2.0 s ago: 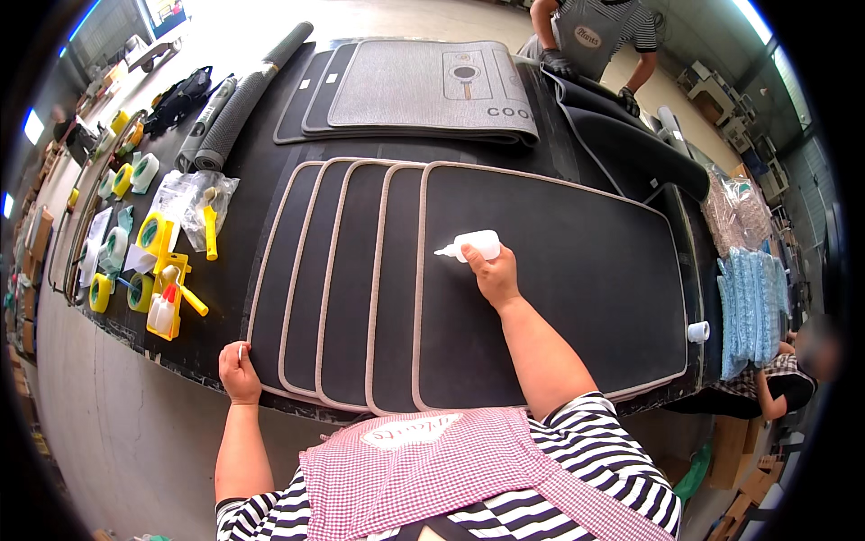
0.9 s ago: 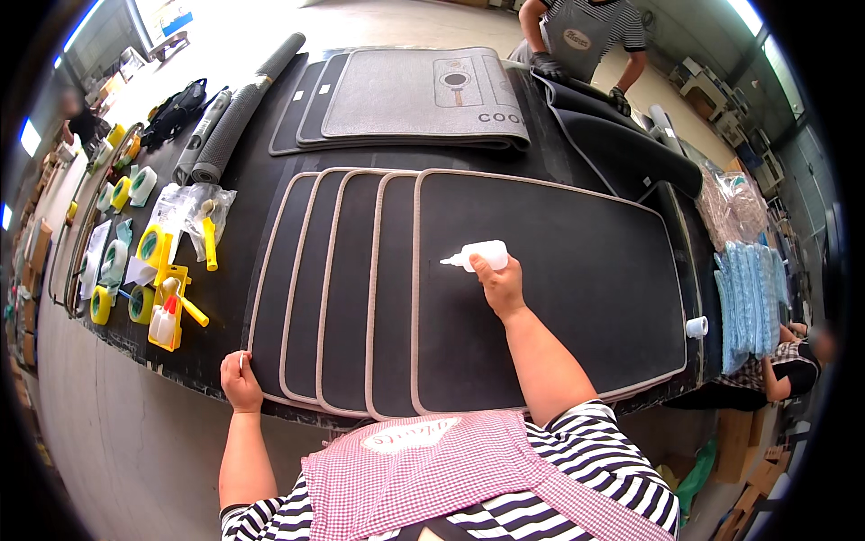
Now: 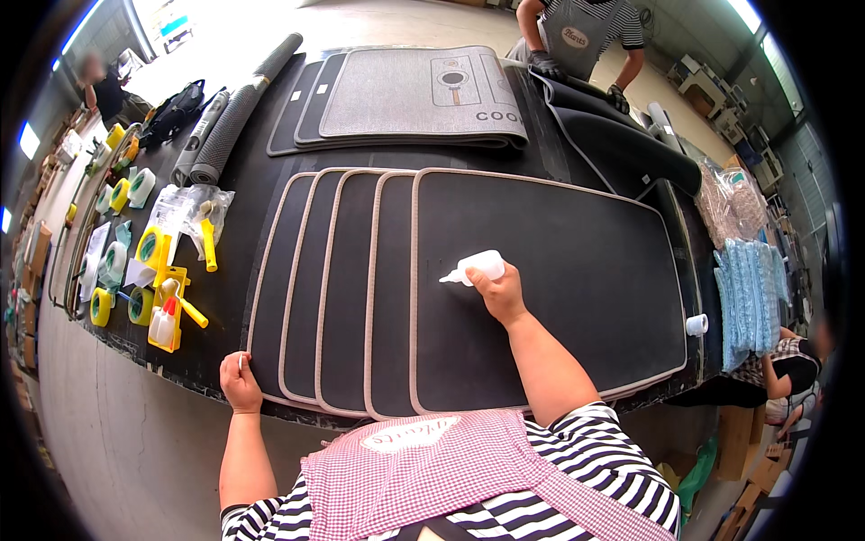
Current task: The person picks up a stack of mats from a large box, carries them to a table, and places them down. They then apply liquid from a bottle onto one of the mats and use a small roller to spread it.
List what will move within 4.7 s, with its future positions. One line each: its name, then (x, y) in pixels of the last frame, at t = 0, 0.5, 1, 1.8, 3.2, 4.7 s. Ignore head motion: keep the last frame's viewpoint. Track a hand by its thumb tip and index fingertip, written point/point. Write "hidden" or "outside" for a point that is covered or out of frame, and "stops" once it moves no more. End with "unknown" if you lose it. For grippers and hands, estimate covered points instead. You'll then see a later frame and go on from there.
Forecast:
white squeeze glue bottle: (478, 268) (471, 271) (475, 259) (470, 259) (406, 318) (378, 307)
small stack of white labels: (241, 362) (241, 362) (241, 362) (241, 362) (347, 357) (383, 331)
left hand: (242, 355)/(246, 356) (243, 354)/(246, 356) (243, 354)/(246, 355) (243, 355)/(247, 356) (350, 357)/(357, 352) (394, 330)/(402, 321)
right hand: (469, 268)/(470, 267) (461, 273)/(461, 270) (467, 255)/(466, 257) (461, 258)/(461, 258) (411, 295)/(406, 329) (392, 332)/(397, 328)

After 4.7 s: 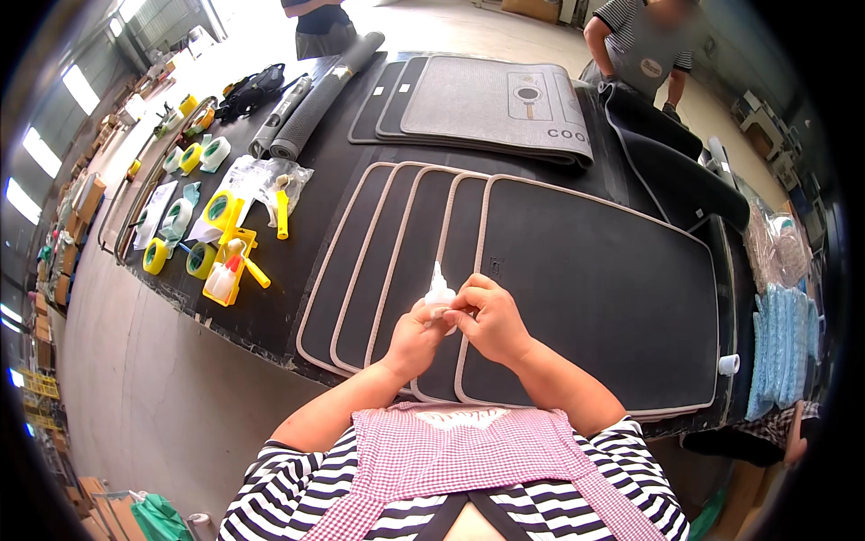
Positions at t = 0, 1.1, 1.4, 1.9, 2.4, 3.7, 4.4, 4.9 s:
white squeeze glue bottle: (439, 292) (439, 294) (437, 298) (439, 305) (434, 324) stops
small white label: hidden hidden hidden (484, 302) (510, 295) (493, 274) stops
small stack of white labels: (441, 314) (451, 312) (446, 318) (448, 329) (438, 341) (434, 353) stops
left hand: (451, 315)/(459, 309) (453, 308)/(460, 303) (444, 308)/(454, 303) (443, 314)/(456, 317) (446, 344)/(453, 333) (445, 347)/(450, 342) stops
right hand: (450, 315)/(455, 312) (455, 307)/(457, 305) (457, 293)/(456, 295) (491, 296)/(494, 294) (518, 291)/(518, 289) (498, 268)/(498, 268) (499, 265)/(502, 262) (494, 275)/(495, 267)

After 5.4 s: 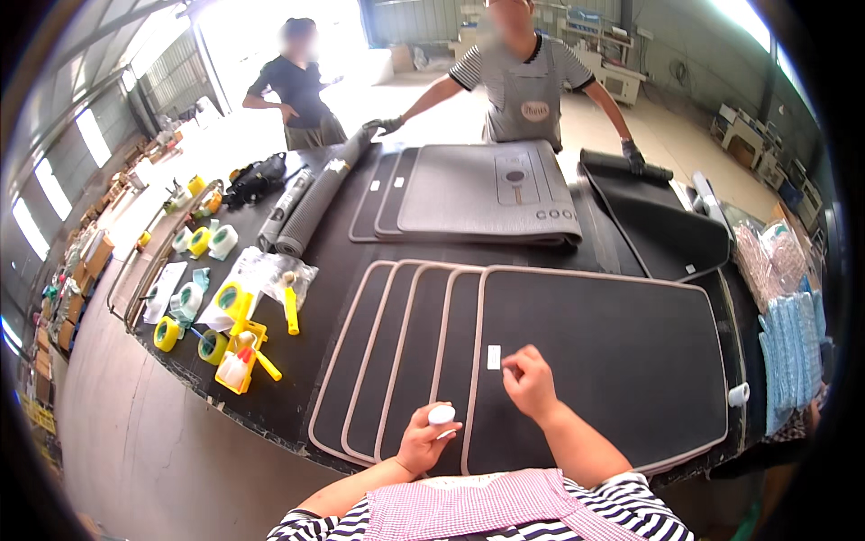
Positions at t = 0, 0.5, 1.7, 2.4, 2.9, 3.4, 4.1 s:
white squeeze glue bottle: (442, 418) (416, 401) (319, 378) (332, 374) (325, 378) (335, 378) (332, 379)
left hand: (451, 431)/(456, 422) (428, 415)/(432, 411) (329, 391)/(332, 383) (342, 383)/(342, 379) (339, 390)/(341, 387) (347, 391)/(349, 386) (347, 392)/(347, 386)
right hand: (509, 368)/(506, 366) (487, 440)/(485, 439) (478, 439)/(498, 417) (482, 437)/(499, 418) (487, 439)/(503, 420) stops

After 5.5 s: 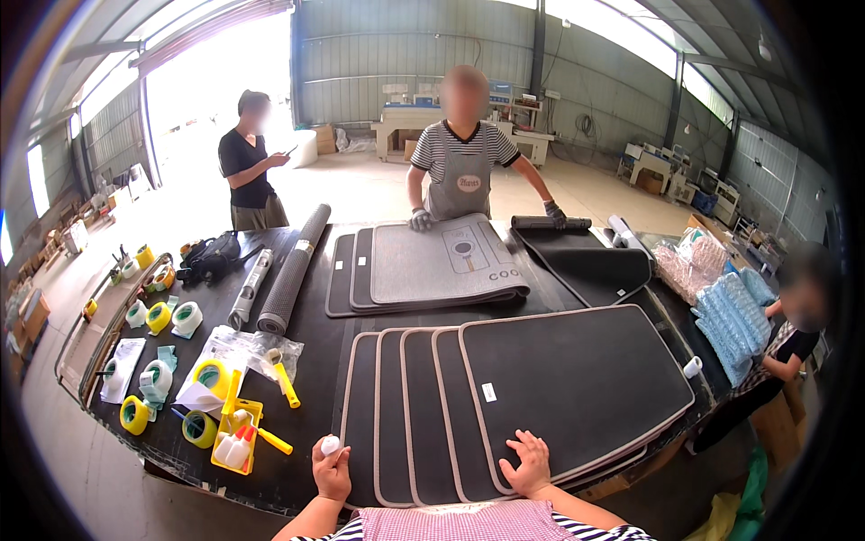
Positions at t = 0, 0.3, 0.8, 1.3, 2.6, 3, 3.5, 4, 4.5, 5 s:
white squeeze glue bottle: (330, 446) (332, 446) (327, 447) (296, 426) (298, 428) (298, 428) (298, 428) (298, 428) (312, 428) (329, 453)
small stack of white labels: hidden hidden hidden hidden (327, 485) (349, 471) (320, 462) (295, 452) (325, 443) (330, 470)
left hand: (348, 452)/(348, 449) (349, 453)/(349, 449) (341, 456)/(339, 453) (317, 429)/(311, 429) (337, 479)/(338, 482) (357, 469)/(373, 469) (334, 473)/(351, 475) (301, 453)/(300, 448) (326, 446)/(325, 440) (336, 474)/(340, 466)
right hand: (502, 463)/(510, 443) (503, 464)/(511, 444) (502, 461)/(509, 442) (509, 464)/(515, 443) (500, 467)/(509, 445) (434, 472)/(426, 461) (336, 485)/(333, 484) (352, 477)/(353, 473) (368, 491)/(364, 488) (366, 480)/(364, 473)

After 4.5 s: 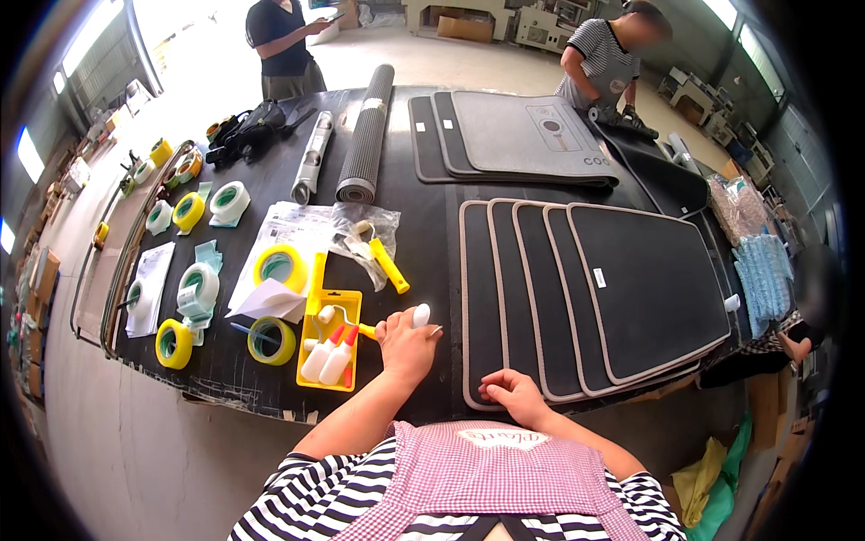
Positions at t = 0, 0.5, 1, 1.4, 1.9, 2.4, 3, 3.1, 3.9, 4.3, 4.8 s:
white squeeze glue bottle: (422, 316) (462, 347) (497, 360) (515, 371) (457, 426) (454, 381) (485, 348) stops
small yellow-handled roller: (359, 327) (359, 327) (359, 327) (359, 327) (358, 327) (522, 301) (614, 302) (613, 292) (619, 311) stops
small stack of white labels: (435, 333) (459, 368) (492, 380) (517, 392) (468, 440) (457, 403) (483, 369) stops
left hand: (438, 336)/(434, 329) (466, 371)/(471, 362) (498, 383)/(506, 373) (524, 391)/(526, 382) (475, 438)/(471, 429) (466, 401)/(468, 394) (487, 366)/(495, 359) stops
right hand: (490, 387)/(483, 383) (490, 373)/(484, 365) (514, 378)/(506, 366) (547, 341)/(536, 335) (373, 338)/(375, 315) (521, 327)/(519, 295) (605, 321)/(605, 303) (605, 311)/(603, 294) (611, 328)/(610, 312) (611, 335)/(611, 318) (610, 336)/(608, 318)

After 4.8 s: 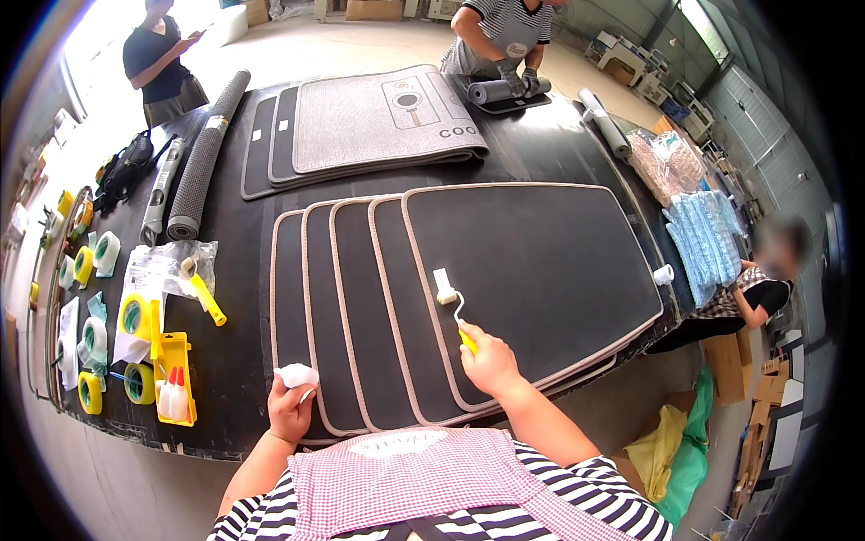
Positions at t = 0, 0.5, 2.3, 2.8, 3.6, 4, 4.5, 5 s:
white squeeze glue bottle: (297, 376) (297, 376) (296, 375) (295, 376) (287, 385) (250, 431) (249, 420) (328, 389)
small yellow-handled roller: (461, 327) (469, 322) (463, 329) (449, 294) (392, 341) (228, 365) (197, 358) (197, 358)
small stack of white labels: (305, 395) (305, 395) (304, 395) (304, 394) (298, 406) (262, 449) (259, 441) (326, 412)
left hand: (311, 390)/(313, 385) (312, 390)/(313, 385) (312, 390)/(313, 385) (311, 389)/(312, 384) (304, 400)/(306, 396) (269, 444)/(265, 437) (267, 436)/(266, 431) (338, 416)/(343, 409)
right hand: (466, 346)/(464, 323) (472, 340)/(472, 313) (466, 348)/(467, 326) (455, 312)/(454, 291) (409, 361)/(408, 340) (247, 373)/(245, 366) (289, 408)/(283, 401) (342, 418)/(337, 381)

